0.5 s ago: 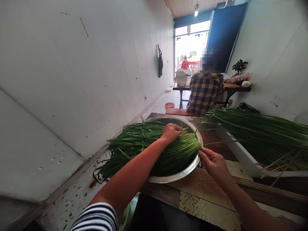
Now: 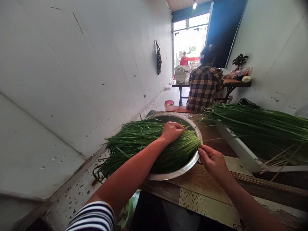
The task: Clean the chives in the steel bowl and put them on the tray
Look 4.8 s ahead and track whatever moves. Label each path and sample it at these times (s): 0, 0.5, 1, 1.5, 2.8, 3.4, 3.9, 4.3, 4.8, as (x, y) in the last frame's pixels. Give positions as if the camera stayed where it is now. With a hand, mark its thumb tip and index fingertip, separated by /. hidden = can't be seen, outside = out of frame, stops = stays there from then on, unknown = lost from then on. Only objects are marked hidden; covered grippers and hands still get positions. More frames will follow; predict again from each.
left hand: (184, 130)/(184, 129) (183, 130)/(183, 129) (182, 130)/(183, 129) (183, 130)/(183, 129) (175, 125)/(176, 125) (179, 127)/(181, 127) (183, 129)/(184, 129) stops

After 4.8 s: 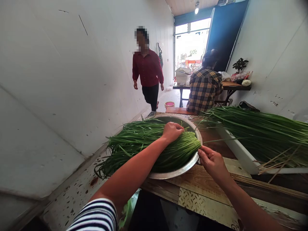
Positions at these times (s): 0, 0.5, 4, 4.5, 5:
skewered bunch of green chives: (180, 150) (180, 150) hidden (171, 148) (175, 145)

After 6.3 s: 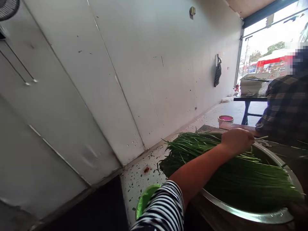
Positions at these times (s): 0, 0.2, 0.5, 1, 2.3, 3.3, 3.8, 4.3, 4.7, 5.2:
skewered bunch of green chives: (242, 181) (243, 182) (244, 181) (245, 182) (244, 181) (245, 176) (242, 175) (238, 173) (253, 137) outside

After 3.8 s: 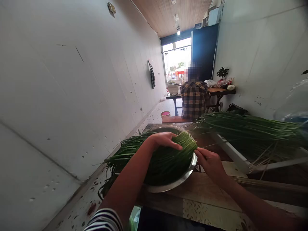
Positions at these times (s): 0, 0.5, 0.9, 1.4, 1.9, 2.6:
skewered bunch of green chives: (173, 154) (167, 170) (170, 131) (190, 53) (236, 53) (276, 128)
left hand: (182, 148)/(181, 147) (175, 149)/(177, 146) (159, 144)/(158, 149) unknown
right hand: (195, 150)/(195, 158) (184, 137)/(184, 143) (194, 85)/(200, 95) outside outside (268, 138)/(274, 150)

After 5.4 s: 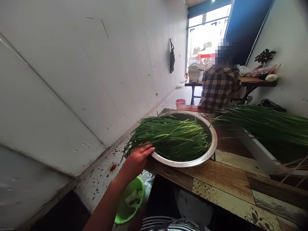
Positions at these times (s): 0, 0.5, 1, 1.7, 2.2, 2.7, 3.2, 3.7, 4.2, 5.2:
thin bamboo skewer: hidden hidden (205, 191) (205, 171) (213, 164) (217, 166) (226, 170) (223, 172) stops
few chive stalks: hidden hidden hidden (145, 138) (151, 128) (148, 124) (173, 136) (174, 139) (173, 142) (173, 142)
left hand: (146, 156)/(155, 149) (145, 173)/(150, 160) (194, 171)/(196, 173) (165, 137)/(165, 138) (170, 128)/(171, 129) (166, 121)/(168, 123) (198, 134)/(197, 131) (200, 131)/(197, 129) (200, 131)/(199, 132) (198, 132)/(198, 131)

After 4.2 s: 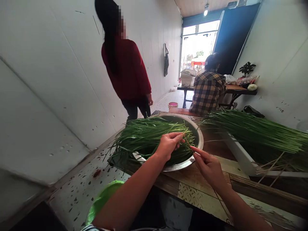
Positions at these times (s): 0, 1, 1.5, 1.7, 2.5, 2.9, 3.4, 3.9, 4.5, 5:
thin bamboo skewer: (205, 175) (205, 174) (205, 175) (205, 175) (209, 172) (210, 169) (209, 170) (209, 170) (209, 170) (206, 166)
few chive stalks: (160, 144) (160, 144) (159, 145) (159, 145) (178, 155) (179, 151) stops
left hand: (186, 134)/(185, 135) (184, 135)/(185, 134) (184, 136)/(185, 136) (184, 136)/(185, 137) (175, 128)/(172, 126) (184, 133)/(185, 131) (187, 131)/(187, 132) (188, 133)/(189, 131) (190, 142)/(192, 143) (179, 134)/(179, 134)
right hand: (194, 154)/(189, 148) (195, 155)/(190, 150) (195, 155)/(190, 151) (195, 155)/(190, 152) (196, 150)/(191, 151) stops

